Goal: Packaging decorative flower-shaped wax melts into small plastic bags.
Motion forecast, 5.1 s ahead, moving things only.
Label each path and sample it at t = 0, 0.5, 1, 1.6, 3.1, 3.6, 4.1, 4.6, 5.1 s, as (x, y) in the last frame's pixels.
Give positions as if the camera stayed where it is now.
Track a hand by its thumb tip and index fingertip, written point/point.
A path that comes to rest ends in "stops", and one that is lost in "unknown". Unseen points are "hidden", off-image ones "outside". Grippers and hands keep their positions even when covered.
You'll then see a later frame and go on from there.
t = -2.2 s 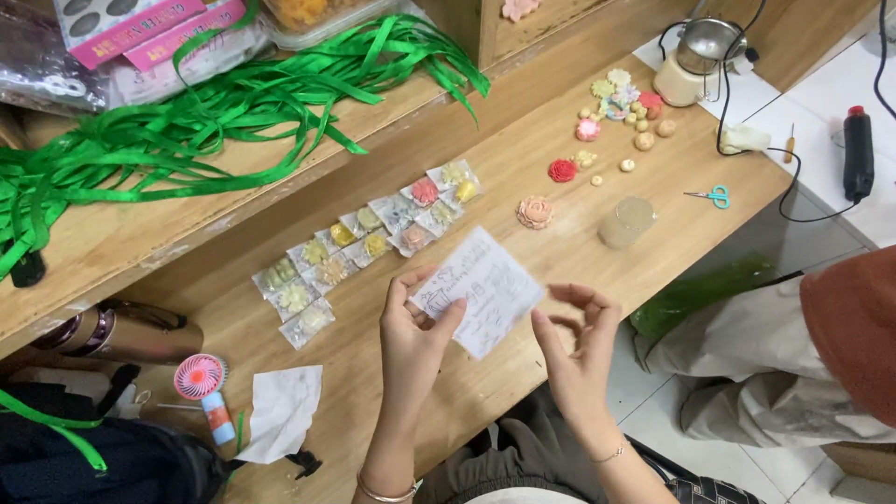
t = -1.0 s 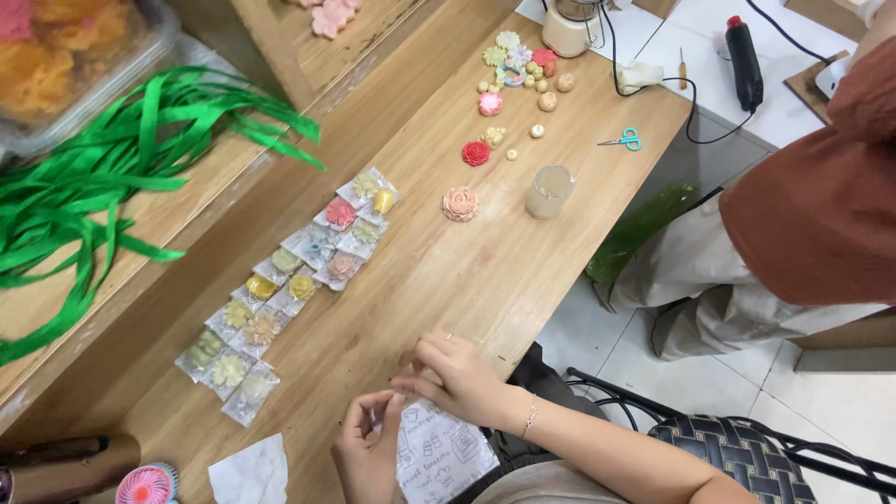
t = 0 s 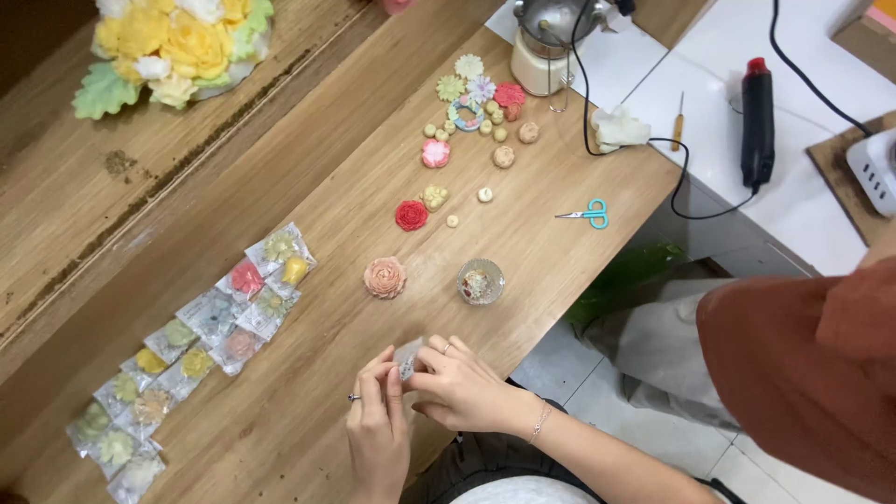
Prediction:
small printed clear plastic bag: (409, 361) (403, 353) (427, 351) (418, 343) hidden hidden (376, 380) (421, 313) (379, 427)
pale green daisy wax melt: (449, 87) (449, 87) (449, 87) hidden hidden hidden hidden (419, 269) (373, 373)
left hand: (393, 374)/(390, 365) (377, 372)/(378, 369) (442, 358)/(392, 304) (454, 383)/(416, 312) unknown
right hand: (422, 412)/(414, 389) (422, 415)/(401, 394) (449, 371)/(432, 369) (439, 340)/(413, 328) (430, 115)/(444, 95) (435, 119)/(445, 103) (429, 145)/(434, 121) (426, 264)/(423, 204) (544, 211)/(520, 229)

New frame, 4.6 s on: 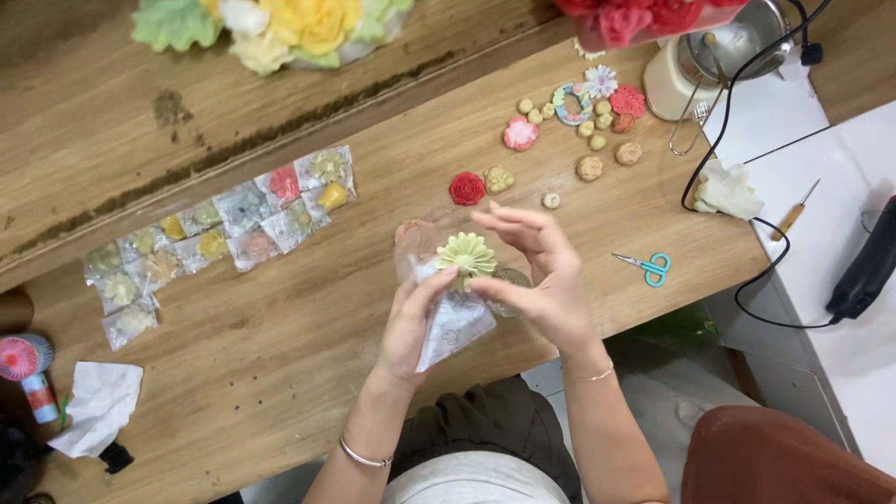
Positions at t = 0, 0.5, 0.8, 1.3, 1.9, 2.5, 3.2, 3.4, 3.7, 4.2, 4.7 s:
small printed clear plastic bag: (448, 311) (365, 386) (375, 380) (387, 375) (389, 377) (382, 380) (406, 365) (405, 366) (386, 371) (367, 398) (316, 380)
pale green daisy wax melt: (465, 259) (376, 337) (388, 332) (404, 329) (404, 333) (397, 332) (425, 309) (437, 307) (451, 280) (437, 270) (389, 323)
left hand: (446, 273)/(459, 255) (363, 344)/(378, 323) (373, 342)/(387, 325) (388, 338)/(401, 321) (389, 340)/(400, 323) (383, 342)/(397, 324) (404, 323)/(422, 306) (408, 325)/(430, 303) (370, 347)/(409, 314) (351, 373)/(378, 343) (359, 376)/(306, 339)
right hand: (475, 278)/(501, 217) (627, 305)/(590, 307) (597, 307)/(587, 311) (566, 320)/(591, 315) (579, 333)/(583, 326) (666, 184)/(663, 167) (530, 246)/(505, 212) (424, 366)/(428, 257) (434, 304)/(430, 275) (457, 272)/(420, 228) (397, 331)/(368, 297)

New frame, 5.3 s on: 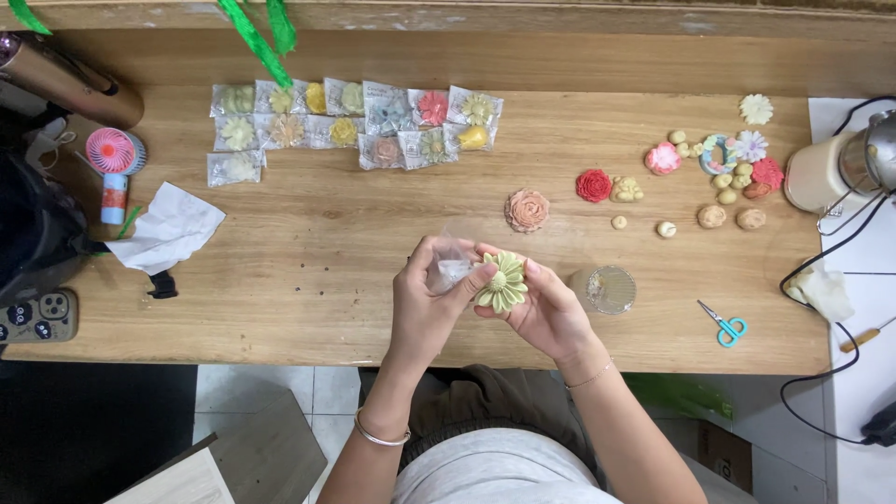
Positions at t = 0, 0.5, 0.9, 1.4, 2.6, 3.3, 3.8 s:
small printed clear plastic bag: (449, 266) (371, 283) (325, 313) (314, 326) (407, 349) (541, 351) (551, 345)
pale green daisy wax melt: (500, 281) (498, 248) (421, 259) (405, 296) (548, 299) (660, 272) (644, 255)
left hand: (490, 268)/(471, 252) (400, 287)/(393, 271) (350, 319)/(344, 301) (331, 339)/(331, 316) (419, 363)/(422, 338) (551, 370)/(547, 343) (571, 359)/(558, 330)
right hand: (530, 262)/(483, 249) (533, 245)/(496, 221) (430, 295)/(453, 215) (394, 328)/(429, 268) (592, 318)/(520, 266) (701, 291)/(648, 255) (662, 235)/(638, 241)

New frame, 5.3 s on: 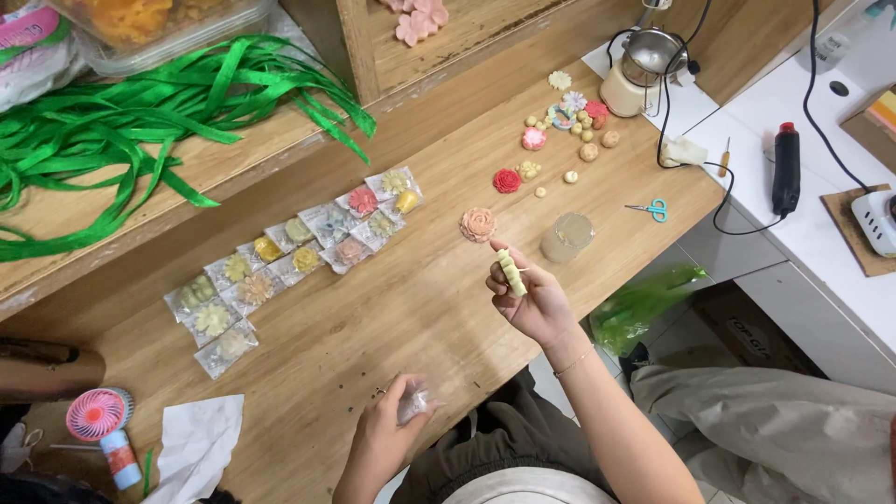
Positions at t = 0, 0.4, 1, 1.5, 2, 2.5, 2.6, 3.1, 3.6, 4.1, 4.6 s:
small printed clear plastic bag: (416, 403) (440, 423) (450, 393) (556, 319) (571, 283) (580, 271) (583, 269) (553, 283) (470, 308) (468, 335) (458, 350)
pale green daisy wax melt: (511, 273) (493, 281) (502, 254) (545, 213) (534, 199) (537, 181) (541, 180) (549, 186) (516, 259) (478, 333) (475, 339)
left hand: (435, 405)/(420, 380) (454, 430)/(443, 403) (469, 401)/(453, 377) (569, 326)/(548, 304) (585, 283)/(559, 273) (595, 271)/(565, 266) (596, 270)/(567, 262) (575, 288)/(535, 257) (502, 326)/(441, 268) (481, 362)/(445, 287) (471, 370)/(414, 308)
right hand: (515, 261)/(491, 246) (508, 265)/(492, 254) (521, 273)/(505, 227) (580, 197)/(533, 208) (555, 175)/(519, 189) (546, 194)/(528, 163) (548, 198)/(535, 161) (547, 212)/(553, 163) (537, 239)/(499, 245) (498, 311)/(483, 331) (493, 324)/(482, 329)

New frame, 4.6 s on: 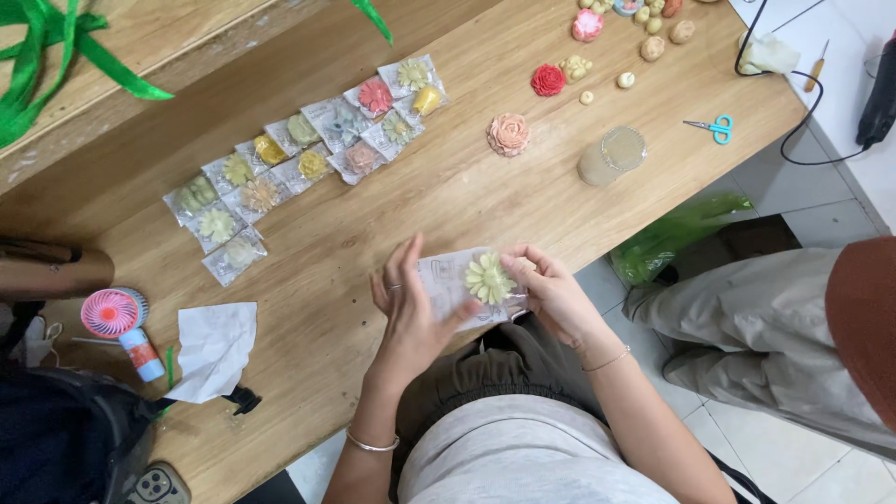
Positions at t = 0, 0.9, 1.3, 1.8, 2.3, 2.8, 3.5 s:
small printed clear plastic bag: (466, 287) (543, 245) (593, 224) (598, 223) (593, 232) (526, 258) (415, 285)
pale green daisy wax melt: (487, 277) (532, 244) (587, 226) (601, 232) (598, 241) (538, 269) (425, 292)
left hand: (478, 312)/(421, 238) (559, 252)/(536, 227) (601, 238)/(579, 221) (632, 251)/(576, 201) (565, 241)/(561, 244) (523, 281)/(449, 245) (424, 310)/(391, 283)
right hand: (509, 262)/(496, 265) (585, 235)/(563, 236) (662, 208)/(631, 208) (632, 216)/(624, 203) (622, 191)/(603, 135) (534, 229)/(531, 229) (434, 249)/(449, 258)

